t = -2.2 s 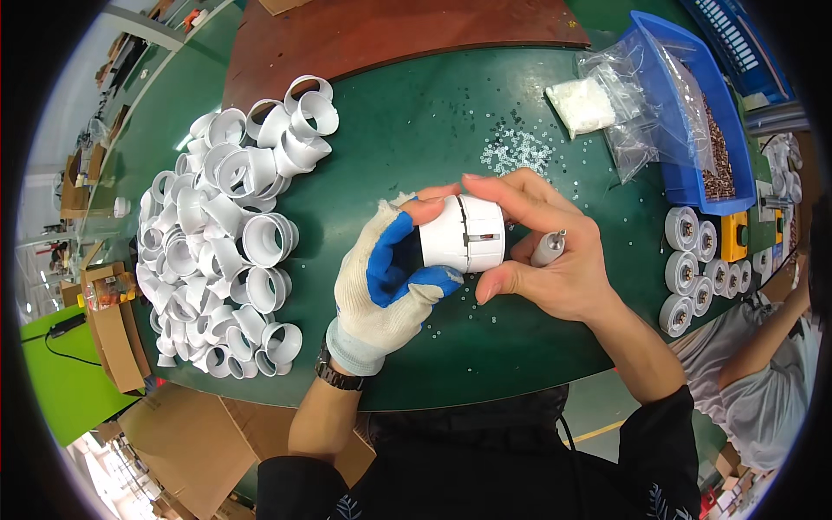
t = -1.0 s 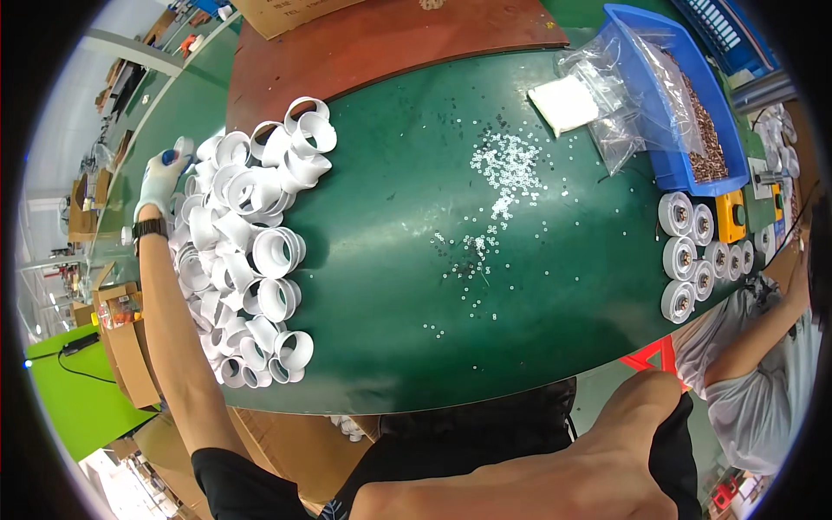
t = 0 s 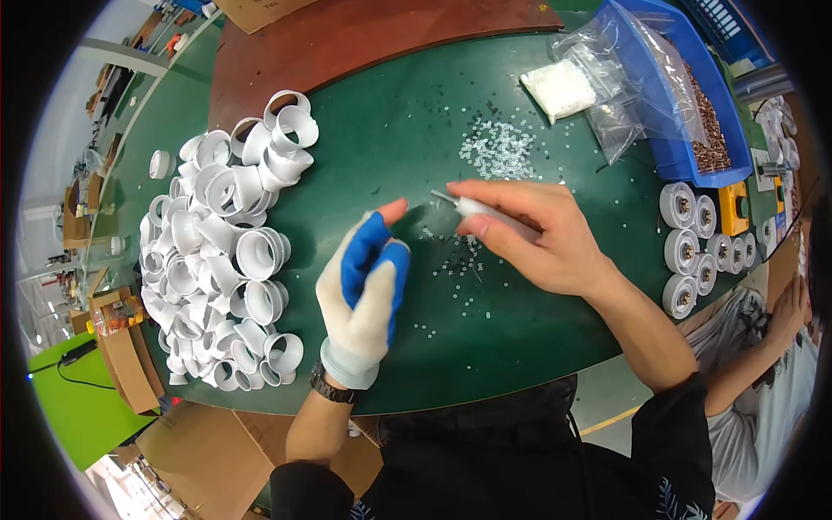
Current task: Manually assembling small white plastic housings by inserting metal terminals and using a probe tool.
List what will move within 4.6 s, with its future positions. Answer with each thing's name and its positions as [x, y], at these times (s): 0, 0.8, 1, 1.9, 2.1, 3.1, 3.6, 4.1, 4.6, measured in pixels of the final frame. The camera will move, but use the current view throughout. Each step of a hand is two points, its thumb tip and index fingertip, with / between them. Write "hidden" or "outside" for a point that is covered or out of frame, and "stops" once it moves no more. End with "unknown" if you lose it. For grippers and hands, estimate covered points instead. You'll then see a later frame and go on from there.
grey-handled probe tool: [491, 217] [478, 232] [475, 233] [473, 235] [474, 236] [508, 271] [694, 323] [682, 341] [545, 261]
cream plastic impeller: hidden hidden hidden hidden hidden hidden outside [396, 252] [425, 239]
round white motor base: [680, 295] [680, 295] [680, 295] [680, 295] [680, 295] [680, 295] [680, 295] [669, 311] [479, 249]
left hand: [409, 259]/[399, 216] [378, 241]/[400, 211] [394, 255]/[387, 208] [372, 238]/[389, 211] [379, 243]/[395, 215] outside outside [380, 283]/[368, 200] [422, 285]/[388, 224]
right hand: [477, 224]/[456, 183] [464, 243]/[441, 203] [463, 242]/[440, 206] [463, 248]/[437, 210] [462, 248]/[437, 210] [476, 290]/[506, 272] [663, 309]/[693, 322] [643, 331]/[679, 337] [470, 300]/[527, 260]

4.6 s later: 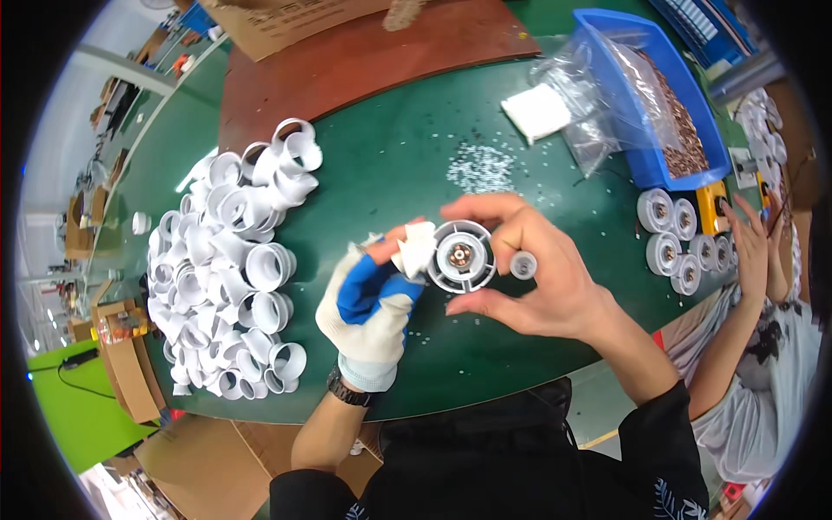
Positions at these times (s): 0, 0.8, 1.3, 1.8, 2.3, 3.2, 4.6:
grey-handled probe tool: [523, 265] [465, 269] [424, 283] [431, 284] [474, 324] [484, 265] [484, 259]
cream plastic impeller: [415, 250] [400, 249] [402, 265] [404, 280] [406, 295] [413, 258] hidden
round white motor base: [462, 256] [424, 248] [369, 278] [395, 282] [428, 292] [435, 248] [431, 248]
left hand: [412, 290]/[381, 237] [417, 280]/[394, 229] [346, 295]/[359, 243] [396, 306]/[394, 250] [343, 319]/[305, 277] [426, 298]/[375, 215] [430, 305]/[395, 234]
right hand: [457, 305]/[505, 264] [420, 301]/[454, 253] [438, 298]/[426, 261] [448, 299]/[423, 266] [428, 337]/[402, 268] [443, 312]/[413, 218] [444, 312]/[416, 207]

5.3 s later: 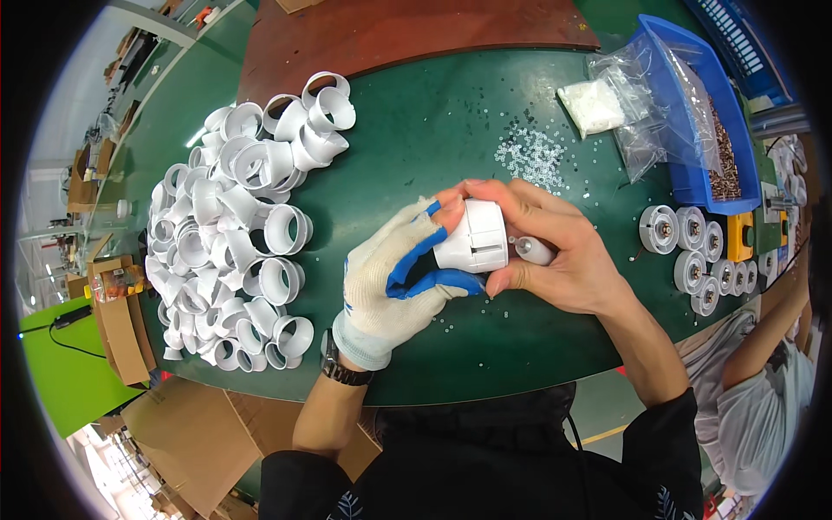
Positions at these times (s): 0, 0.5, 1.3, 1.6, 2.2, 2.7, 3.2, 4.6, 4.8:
grey-handled probe tool: [533, 250] [634, 467] [425, 509] [470, 387] [508, 229] [526, 211] [507, 235] [506, 235] [500, 239]
round white motor base: [486, 235] [183, 85] [143, 170] stops
white tapered plastic shroud: [451, 239] [178, 99] [151, 171] stops
left hand: [474, 290]/[454, 213] [191, 107]/[175, 90] [416, 263]/[413, 207] [485, 258]/[501, 212] [410, 218]/[434, 199] [453, 257]/[461, 205] [407, 224]/[428, 199] [393, 237]/[411, 208] [387, 231]/[414, 207]
right hand: [481, 307]/[465, 190] [551, 513]/[534, 468] outside outside/[558, 495] [495, 237]/[477, 191] [509, 221]/[501, 171] [492, 243]/[477, 198] [494, 244]/[481, 203] [487, 250]/[473, 206]

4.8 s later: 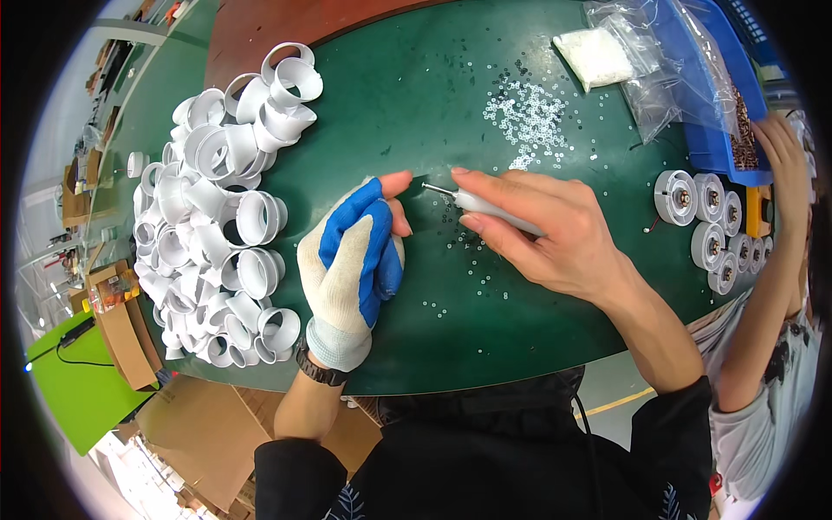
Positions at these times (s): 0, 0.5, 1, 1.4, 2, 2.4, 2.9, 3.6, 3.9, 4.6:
grey-handled probe tool: [494, 211] [489, 206] [526, 206] [507, 203] [684, 227] [689, 222] [550, 188] [540, 211] [533, 206] [467, 235]
round white motor base: [675, 198] [675, 198] [675, 198] [675, 198] [673, 196] [636, 176] [463, 183] [487, 182] [403, 204] [425, 234]
cream plastic impeller: hidden hidden hidden hidden hidden hidden [402, 169] [451, 168] hidden hidden
right hand: [480, 223]/[460, 173] [475, 220]/[458, 170] [492, 224]/[495, 184] [476, 220]/[490, 196] [647, 221]/[684, 222] [624, 212]/[677, 200] [448, 247]/[515, 191] [466, 228]/[530, 199] [486, 263]/[530, 208] [470, 254]/[481, 226]

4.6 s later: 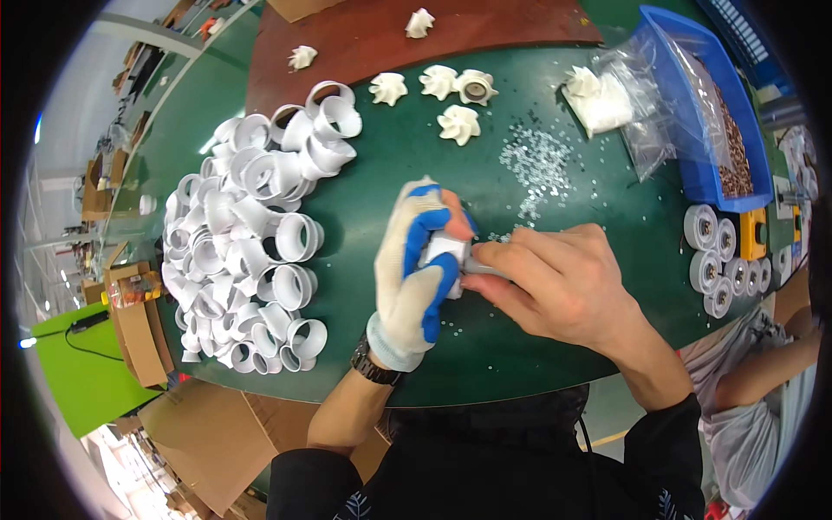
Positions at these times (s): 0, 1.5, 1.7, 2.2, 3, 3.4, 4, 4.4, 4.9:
grey-handled probe tool: [481, 266] [559, 236] [535, 241] [548, 235] [554, 238] [553, 240] [522, 275] outside [631, 296]
round white motor base: [446, 264] [499, 222] [494, 230] [487, 225] [487, 232] [486, 232] [457, 283] [171, 105] [189, 167]
white tapered plastic shroud: hidden [456, 214] [455, 233] [444, 234] [451, 237] [450, 239] [425, 277] [161, 115] [198, 169]
left hand: [436, 272]/[446, 209] [448, 260]/[427, 180] [445, 267]/[426, 198] [473, 283]/[433, 195] [471, 281]/[442, 208] [469, 286]/[440, 215] [450, 313]/[468, 251] [176, 119]/[165, 110] [211, 177]/[192, 147]
right hand: [483, 283]/[493, 259] [495, 267]/[480, 174] [487, 277]/[476, 188] [483, 284]/[475, 185] [484, 289]/[473, 185] [488, 293]/[471, 186] [469, 338]/[446, 231] outside/[248, 371] [730, 354]/[586, 136]

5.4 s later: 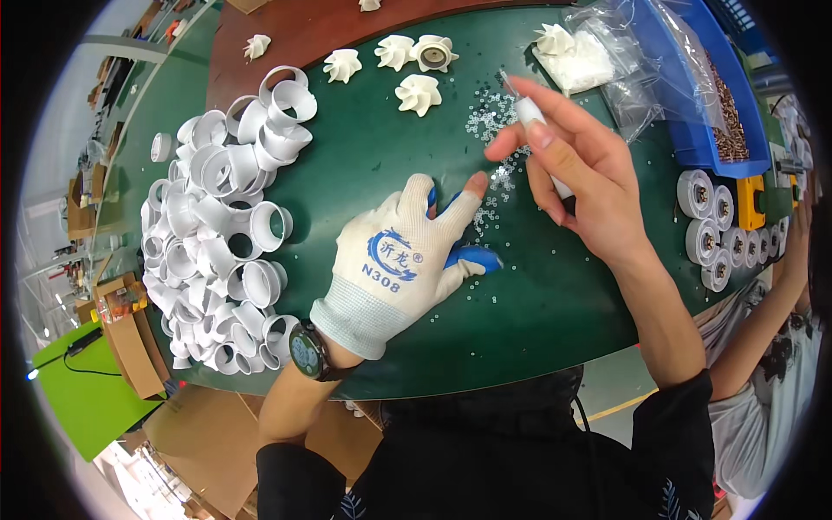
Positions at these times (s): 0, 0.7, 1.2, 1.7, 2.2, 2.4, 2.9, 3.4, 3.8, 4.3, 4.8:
grey-handled probe tool: [541, 138] [478, 205] [484, 202] [490, 196] [474, 217] [472, 219] [472, 212] [545, 326] [554, 287] [565, 215] [542, 208]
cream plastic impeller: [256, 47] [256, 47] [256, 47] [256, 47] [256, 47] [256, 47] [256, 47] [261, 83] [271, 137] [412, 201] [420, 199]
round white motor base: [695, 194] [695, 194] [695, 194] [695, 194] [695, 194] [695, 194] [695, 194] [695, 194] [691, 193] [461, 210] [450, 206]
left hand: [466, 258]/[467, 186] [363, 203]/[395, 179] [389, 235]/[382, 178] [430, 286]/[437, 223] [351, 221]/[376, 191] [360, 228]/[387, 196] [371, 249]/[375, 199] [256, 47]/[251, 24] [269, 187]/[220, 107] [416, 256]/[384, 204] [422, 249]/[394, 212]
right hand: [541, 127]/[507, 84] [469, 221]/[439, 171] [475, 215]/[447, 167] [476, 212]/[454, 163] [463, 232]/[435, 182] [461, 235]/[429, 185] [456, 232]/[430, 179] [510, 313]/[554, 307] [678, 216]/[705, 194] [461, 258]/[528, 229] [446, 258]/[510, 221]

